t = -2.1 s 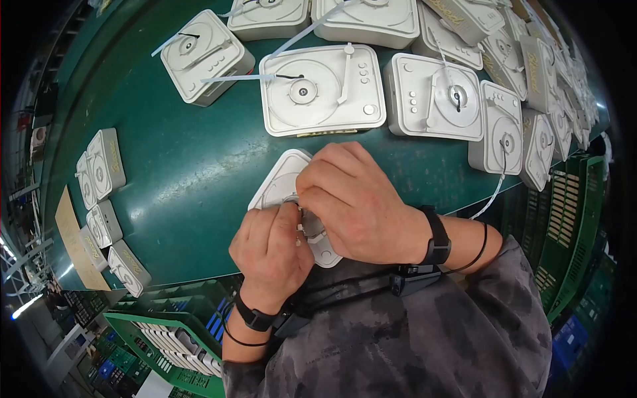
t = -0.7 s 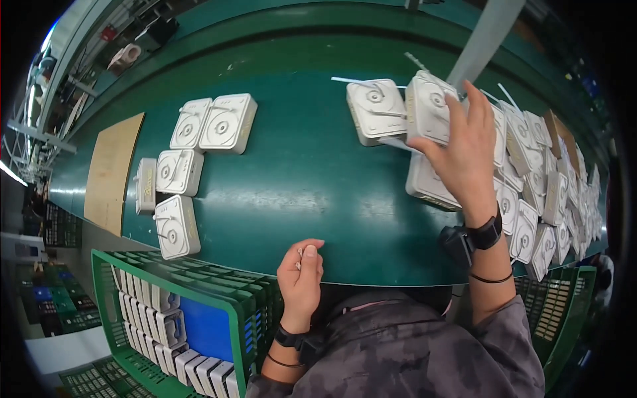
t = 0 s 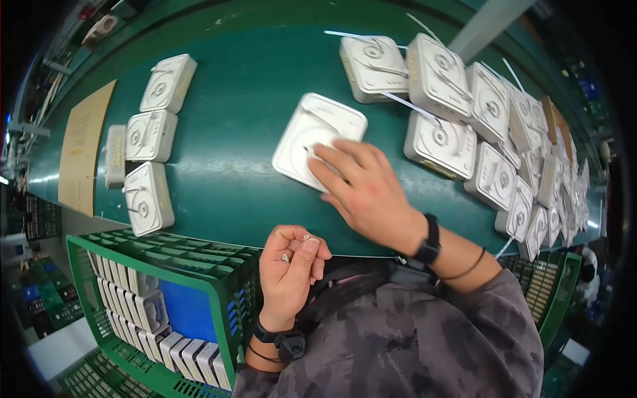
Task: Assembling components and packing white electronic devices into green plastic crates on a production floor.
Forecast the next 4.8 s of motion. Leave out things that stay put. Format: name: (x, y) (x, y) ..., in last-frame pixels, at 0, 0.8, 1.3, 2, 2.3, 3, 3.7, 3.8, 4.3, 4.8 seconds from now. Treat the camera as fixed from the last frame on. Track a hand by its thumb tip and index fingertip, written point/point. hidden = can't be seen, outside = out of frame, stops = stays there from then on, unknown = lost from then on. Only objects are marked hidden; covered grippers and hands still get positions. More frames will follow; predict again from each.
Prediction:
white turntable-style device: (318, 141) (407, 196) (407, 196) (411, 211) (420, 222) (413, 223) stops
left hand: (311, 238)/(309, 236) (384, 260)/(386, 257) (368, 251)/(370, 247) (350, 192)/(348, 193) (367, 195)/(366, 192) (376, 211)/(376, 206) (375, 208)/(374, 203) (375, 209)/(372, 207) (380, 217)/(380, 213) (376, 221)/(384, 208)
right hand: (332, 199)/(315, 165) (395, 269)/(402, 260) (418, 256)/(413, 230) (403, 278)/(407, 251) (429, 220)/(432, 207) (403, 214)/(411, 212) (398, 217)/(410, 211) (401, 216)/(412, 212) (395, 220)/(404, 216) (398, 219)/(402, 214)

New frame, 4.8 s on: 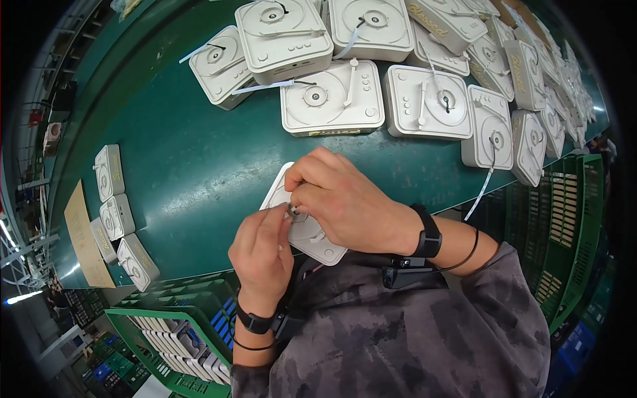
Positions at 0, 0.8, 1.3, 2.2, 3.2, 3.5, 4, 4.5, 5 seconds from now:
left hand: (287, 219)/(281, 207) (286, 218)/(285, 207) (275, 228)/(273, 228) (281, 217)/(280, 206) (276, 219)/(279, 205) (278, 218)/(280, 205) (280, 217)/(284, 201) (283, 212)/(280, 202) (277, 220)/(282, 206)
right hand: (306, 210)/(305, 204) (312, 209)/(307, 204) (305, 207)/(305, 202) (309, 209)/(304, 205) (302, 212)/(294, 194) (302, 213)/(295, 196) (303, 210)/(297, 200) (303, 205)/(303, 202) (307, 210)/(303, 202)

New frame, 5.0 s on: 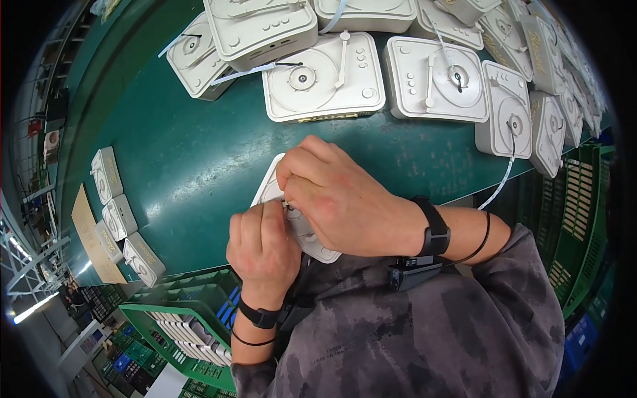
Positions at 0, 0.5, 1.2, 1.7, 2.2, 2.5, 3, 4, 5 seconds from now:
white turntable-style device: (297, 207) (296, 208) (304, 207) (305, 216) (297, 208) (268, 190) (168, 99) stops
white turntable-style device: (143, 259) (143, 259) (143, 259) (143, 259) (143, 259) (143, 259) (143, 259) (299, 194) (298, 190)
left hand: (273, 213)/(276, 200) (278, 218)/(283, 199) (280, 207)/(277, 197) (262, 194)/(268, 200) (252, 192)/(259, 197) (216, 195)/(222, 190) (244, 268)/(254, 263) (304, 264)/(301, 245) (313, 263)/(305, 254)
right hand: (302, 204)/(297, 196) (305, 205)/(293, 194) (338, 253)/(315, 197) (339, 256)/(310, 214) (330, 250)/(292, 210) (305, 225)/(256, 192) (171, 232)/(139, 209) (341, 230)/(312, 212) (322, 256)/(321, 260)

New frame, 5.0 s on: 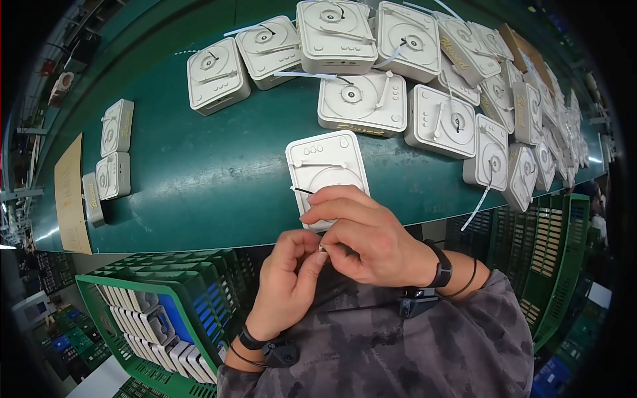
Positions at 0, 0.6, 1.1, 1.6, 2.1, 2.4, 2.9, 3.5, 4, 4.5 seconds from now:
white turntable-style device: (327, 179) (329, 182) (329, 180) (326, 181) (326, 181) (327, 180) (327, 181) (327, 181) (325, 180) (232, 155)
left hand: (320, 253)/(313, 244) (257, 254)/(265, 256) (287, 209)/(291, 203) (295, 217)/(296, 213) (294, 218)/(296, 209) (293, 217)/(297, 207) (299, 213)/(299, 200) (300, 219)/(305, 204) (291, 210)/(293, 205) (220, 211)/(196, 184)
right hand: (334, 244)/(337, 243) (344, 285)/(350, 276) (315, 206)/(310, 198) (320, 210)/(315, 203) (321, 215)/(314, 206) (322, 221)/(316, 207) (324, 209)/(316, 200) (330, 212)/(320, 201) (334, 233)/(322, 199) (258, 214)/(237, 174)

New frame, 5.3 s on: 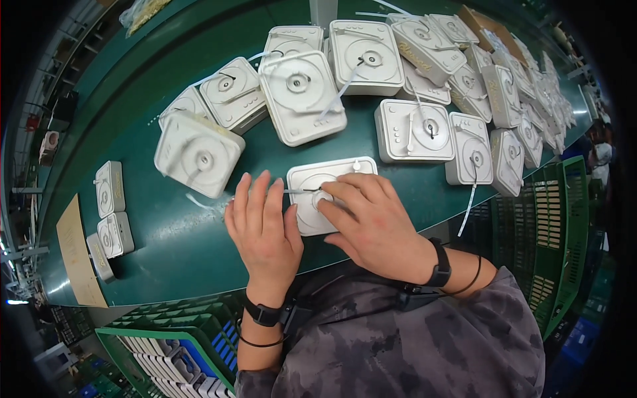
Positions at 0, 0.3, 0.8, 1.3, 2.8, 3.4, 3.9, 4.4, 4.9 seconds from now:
white turntable-style device: (332, 195) (331, 207) (330, 207) (331, 209) (263, 74) (258, 75) (258, 75) hidden hidden
white turntable-style device: (506, 161) (506, 161) (506, 161) (506, 161) (506, 161) (497, 150) (485, 157) (555, 175) (567, 197)
white turntable-style device: (415, 130) (415, 130) (415, 130) (415, 130) (415, 130) (412, 127) (354, 129) (337, 125) (329, 145)
left hand: (284, 204)/(277, 183) (292, 210)/(292, 199) (302, 218)/(299, 210) (304, 220)/(305, 210) (276, 231)/(272, 228) (404, 161)/(400, 115) (352, 150)/(341, 108) (342, 149)/(322, 124) (328, 173)/(309, 113)
right hand: (337, 241)/(323, 206) (333, 214)/(325, 190) (320, 211)/(319, 205) (325, 218)/(322, 208) (288, 146)/(309, 94) (469, 159)/(498, 149) (467, 181)/(481, 146) (557, 196)/(536, 151) (562, 193)/(560, 198)

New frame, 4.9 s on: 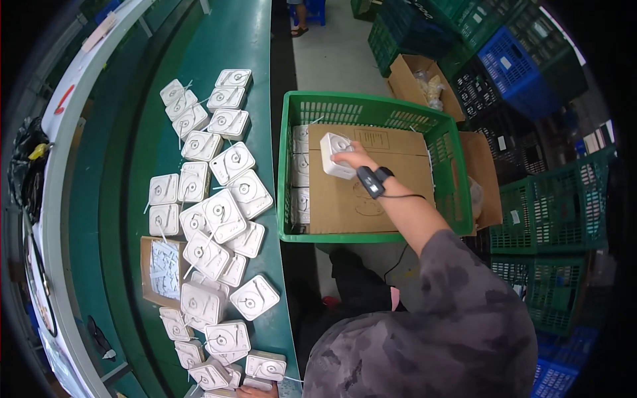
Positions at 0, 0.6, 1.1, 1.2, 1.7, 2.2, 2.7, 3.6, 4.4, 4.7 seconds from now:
white turntable-style device: (339, 155) (312, 133) stops
white turntable-style device: (258, 385) (294, 311) (343, 193) (344, 180) (339, 150) (341, 133) (341, 133) (341, 133) (341, 133) hidden
white turntable-style device: (249, 194) (249, 194) (249, 194) (249, 194) (249, 194) (257, 197) (260, 180) (370, 138) stops
white turntable-style device: (255, 297) (255, 297) (255, 297) (255, 297) (255, 297) (260, 295) (261, 300) (404, 137) (392, 134) (392, 134)
white turntable-style device: (232, 162) (232, 162) (232, 162) (232, 162) (232, 162) (232, 162) (232, 162) (232, 162) (234, 165) (348, 115)
white turntable-style device: (223, 215) (223, 215) (223, 215) (223, 215) (223, 215) (223, 215) (223, 215) (223, 215) (239, 217) (311, 189)
left hand: (271, 384)/(241, 390) (276, 374)/outside (367, 202)/(323, 190) (366, 185)/(325, 177) (370, 170)/(347, 156) (291, 284)/(257, 292) (277, 306)/(256, 301) (405, 166)/(400, 150) (267, 218)/(228, 213) (338, 209)/(305, 185)
right hand: (334, 159)/(341, 141) (337, 150)/(358, 139) (374, 180)/(393, 159) (377, 175)/(393, 155) (351, 132)/(350, 137) (276, 212)/(257, 183) (281, 196)/(269, 174) (415, 145)/(411, 147) (252, 173)/(232, 158) (345, 146)/(354, 115)

